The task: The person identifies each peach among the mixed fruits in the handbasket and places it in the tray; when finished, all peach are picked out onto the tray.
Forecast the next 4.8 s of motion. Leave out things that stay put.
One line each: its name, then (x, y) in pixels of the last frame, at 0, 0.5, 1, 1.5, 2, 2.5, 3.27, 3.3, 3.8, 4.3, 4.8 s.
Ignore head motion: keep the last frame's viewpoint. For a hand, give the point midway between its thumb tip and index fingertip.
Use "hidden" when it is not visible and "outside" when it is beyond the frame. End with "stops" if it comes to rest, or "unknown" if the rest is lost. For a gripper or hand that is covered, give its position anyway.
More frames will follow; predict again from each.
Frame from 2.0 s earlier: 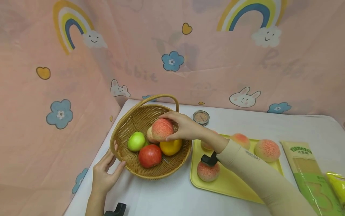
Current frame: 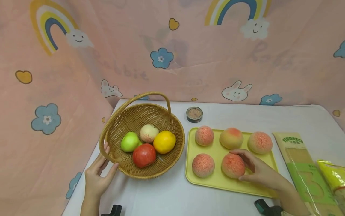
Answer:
right hand: (238, 163) (240, 166) (241, 167) (238, 157) (197, 134) (153, 126) (145, 129) (146, 129) (148, 133) (150, 134) (148, 128)

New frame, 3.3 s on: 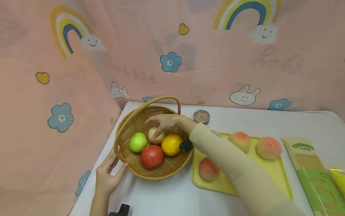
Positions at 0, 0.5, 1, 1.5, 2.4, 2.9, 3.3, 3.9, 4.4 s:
pink and cream peach: (156, 135) (155, 135) (155, 135) (153, 130) (173, 128) (226, 140) (262, 158) (277, 172) (277, 176)
right hand: (154, 130) (156, 135) (157, 136) (156, 130) (176, 128) (230, 139) (266, 156) (280, 167) (281, 171)

